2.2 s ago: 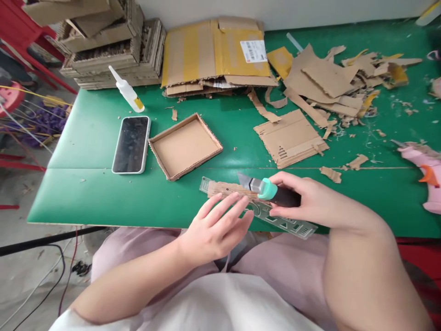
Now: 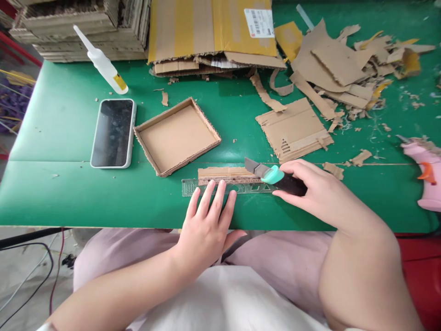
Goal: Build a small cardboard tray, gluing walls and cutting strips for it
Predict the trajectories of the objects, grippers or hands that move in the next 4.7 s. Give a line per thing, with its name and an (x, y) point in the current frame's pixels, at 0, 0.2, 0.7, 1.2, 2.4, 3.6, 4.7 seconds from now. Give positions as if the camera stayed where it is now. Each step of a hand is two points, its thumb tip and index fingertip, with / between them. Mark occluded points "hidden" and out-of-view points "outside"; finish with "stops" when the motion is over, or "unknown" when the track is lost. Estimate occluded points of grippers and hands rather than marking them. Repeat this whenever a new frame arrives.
black and teal utility knife: (279, 178) (281, 174) (280, 176) (289, 169) (285, 150) hidden (282, 160)
clear plastic ruler: (233, 188) (234, 188) (233, 188) (235, 187) (238, 188) (199, 84) (129, 246)
small cardboard tray: (177, 136) (177, 136) (177, 136) (177, 136) (177, 136) (172, 140) (105, 153)
left hand: (244, 230)/(234, 193) (244, 229)/(235, 193) (242, 228)/(234, 193) (244, 230)/(235, 194) (243, 231)/(236, 195) (150, 161)/(134, 137) (93, 147)/(117, 157)
right hand: (277, 188)/(276, 177) (278, 186)/(277, 174) (276, 188)/(276, 175) (285, 180)/(284, 168) (282, 158)/(293, 139) (196, 121)/(209, 82) unknown

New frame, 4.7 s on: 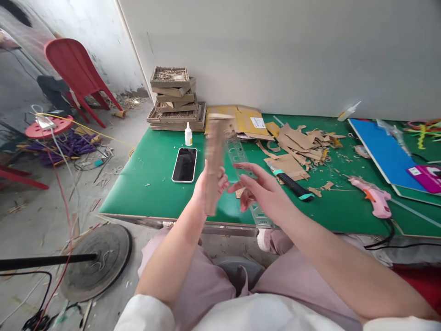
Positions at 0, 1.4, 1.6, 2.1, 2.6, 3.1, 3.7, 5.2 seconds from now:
clear plastic ruler: (247, 182) (256, 194) (253, 194) (252, 194) (253, 195) (264, 188) (315, 197) (286, 215)
narrow cardboard strip: (240, 192) (240, 192) (240, 192) (240, 192) (240, 192) (240, 192) (240, 192) (262, 203)
small cardboard tray: (216, 164) (232, 143) (222, 140) (225, 135) (229, 136) (234, 149) (231, 159) (231, 159)
left hand: (213, 161)/(222, 165) (218, 166)/(231, 171) (216, 170)/(231, 171) (217, 173)/(231, 172) (222, 174)/(233, 172) (215, 162)/(225, 169) (223, 167)/(220, 162) (261, 211)/(271, 202)
right hand: (243, 174)/(235, 168) (264, 199)/(247, 186) (266, 199)/(248, 185) (267, 201)/(249, 184) (267, 200)/(249, 184) (277, 194)/(262, 177) (328, 206)/(319, 198) (302, 229)/(288, 215)

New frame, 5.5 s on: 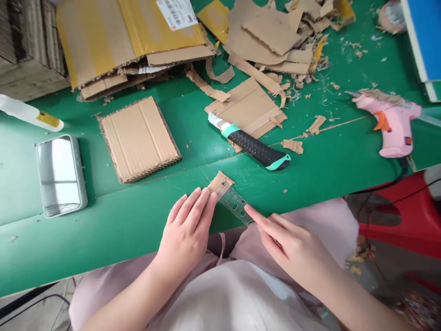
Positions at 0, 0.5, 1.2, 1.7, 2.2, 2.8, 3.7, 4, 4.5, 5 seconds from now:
clear plastic ruler: (243, 209) (243, 209) (242, 209) (243, 209) (242, 209) (242, 209) (264, 222) (210, 220) (198, 206) (200, 204)
narrow cardboard strip: (212, 192) (213, 191) (213, 192) (213, 192) (214, 191) (213, 192) (202, 190) (198, 190) stops
left hand: (204, 217)/(216, 196) (201, 219)/(216, 198) (201, 220)/(217, 198) (202, 220)/(217, 197) (202, 220)/(217, 198) (203, 219)/(217, 198) (181, 210)/(200, 199) (196, 244)/(203, 237) (175, 221)/(181, 215) (173, 223)/(184, 211)
right hand: (264, 227)/(247, 208) (265, 229)/(247, 209) (266, 228)/(248, 209) (266, 228)/(248, 209) (266, 228)/(248, 210) (266, 229)/(248, 211) (277, 237)/(268, 214) (233, 220)/(213, 210) (231, 207)/(221, 193) (231, 203)/(221, 190)

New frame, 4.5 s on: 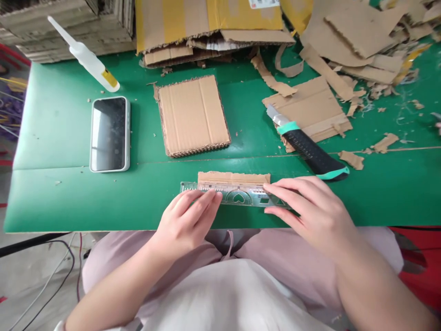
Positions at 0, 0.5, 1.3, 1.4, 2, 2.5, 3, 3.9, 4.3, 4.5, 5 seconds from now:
black and teal utility knife: (306, 147) (306, 147) (306, 147) (306, 147) (306, 147) (306, 147) (306, 147) (247, 180) (245, 181) stops
left hand: (211, 204)/(222, 198) (209, 205)/(222, 195) (239, 227)/(241, 200) (240, 228)/(241, 200) (241, 230)/(241, 201) (242, 229)/(241, 200) (244, 231)/(241, 200) (246, 239)/(242, 199) (247, 238)/(243, 199) (246, 239)/(242, 200) (246, 242)/(240, 201)
right hand: (270, 204)/(266, 187) (269, 201)/(264, 184) (269, 199)/(262, 182) (269, 198)/(261, 184) (268, 199)/(262, 186) (268, 198)/(263, 186) (309, 165)/(316, 138) (249, 189)/(239, 172) stops

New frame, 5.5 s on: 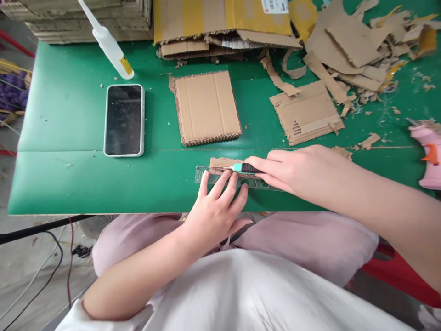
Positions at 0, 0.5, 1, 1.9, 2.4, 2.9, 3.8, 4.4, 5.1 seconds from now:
black and teal utility knife: (252, 168) (267, 169) (289, 173) (279, 166) (288, 167) (274, 171) (344, 171) (253, 165) (241, 168)
left hand: (251, 219)/(246, 187) (249, 213)/(246, 187) (248, 213)/(248, 185) (253, 217)/(256, 185) stops
right hand: (266, 170)/(256, 163) (284, 172)/(270, 165) (311, 176)/(288, 167) (282, 170)/(269, 163) (292, 171)/(282, 163) (296, 171)/(281, 169) (358, 176)/(342, 168) (260, 172)/(259, 163) (249, 173)/(250, 167)

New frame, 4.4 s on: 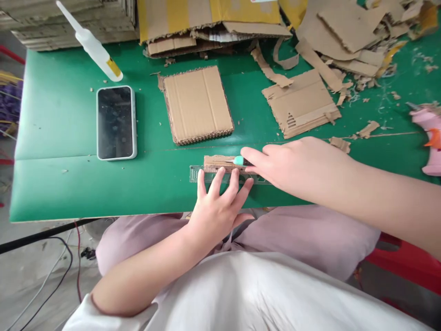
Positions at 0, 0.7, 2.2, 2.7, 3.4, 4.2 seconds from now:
black and teal utility knife: (247, 161) (235, 165) (232, 162) (228, 163) (243, 162) (280, 165)
clear plastic ruler: (238, 175) (234, 174) (229, 171) (229, 171) (230, 172) (235, 172)
left hand: (252, 215)/(252, 181) (251, 215)/(251, 183) (245, 209)/(244, 178) (244, 209)/(244, 178) (242, 209)/(243, 177) (242, 206)/(243, 176)
right hand: (254, 168)/(253, 159) (243, 170)/(244, 163) (241, 168)/(243, 159) (251, 169)/(236, 162) (257, 168)/(251, 162) (293, 170)/(288, 164)

